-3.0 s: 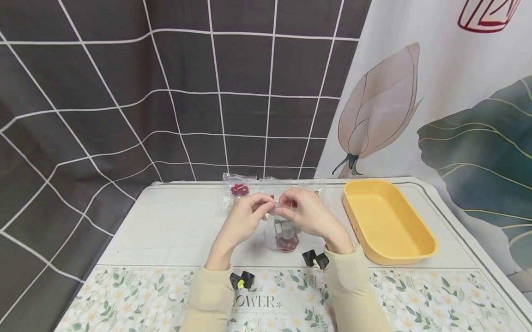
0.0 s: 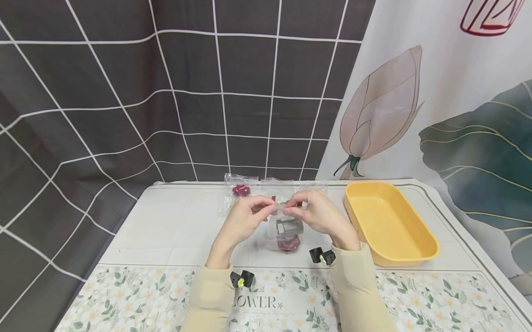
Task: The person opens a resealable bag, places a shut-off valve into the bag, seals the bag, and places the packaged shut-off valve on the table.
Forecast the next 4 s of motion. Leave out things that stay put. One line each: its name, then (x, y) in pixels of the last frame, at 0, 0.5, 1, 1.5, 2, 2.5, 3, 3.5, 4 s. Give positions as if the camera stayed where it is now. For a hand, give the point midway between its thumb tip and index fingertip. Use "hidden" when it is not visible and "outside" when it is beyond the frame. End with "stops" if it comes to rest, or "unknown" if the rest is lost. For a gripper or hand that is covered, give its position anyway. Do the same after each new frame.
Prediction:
right hand: (288, 213) (287, 212) (291, 211) (292, 212) (288, 209) (292, 213) (299, 217) stops

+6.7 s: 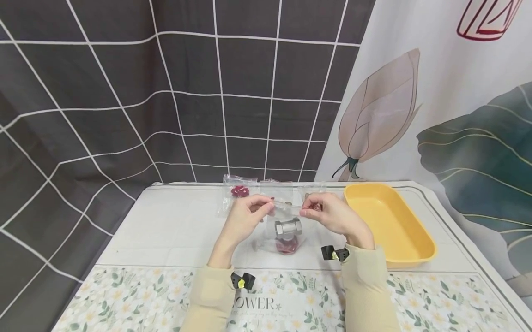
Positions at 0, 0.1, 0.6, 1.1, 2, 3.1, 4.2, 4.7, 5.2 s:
right hand: (305, 215) (305, 215) (304, 215) (304, 216) (308, 216) (311, 216) (316, 217) stops

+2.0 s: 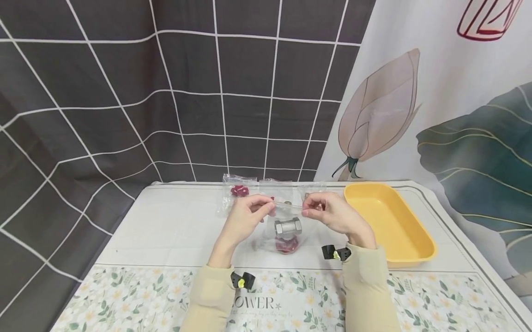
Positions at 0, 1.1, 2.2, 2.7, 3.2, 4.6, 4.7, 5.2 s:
right hand: (308, 216) (310, 216) (316, 217) (316, 217) (318, 219) (323, 221) (323, 220) (322, 216)

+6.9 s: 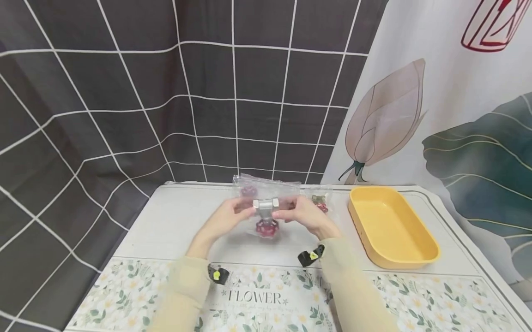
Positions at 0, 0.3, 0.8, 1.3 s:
clear resealable bag containing a silver valve with a red handwheel: (266, 208) (237, 196) (204, 192) (205, 198)
left hand: (258, 204) (226, 193) (198, 190) (200, 194)
right hand: (276, 211) (244, 200) (210, 193) (213, 196)

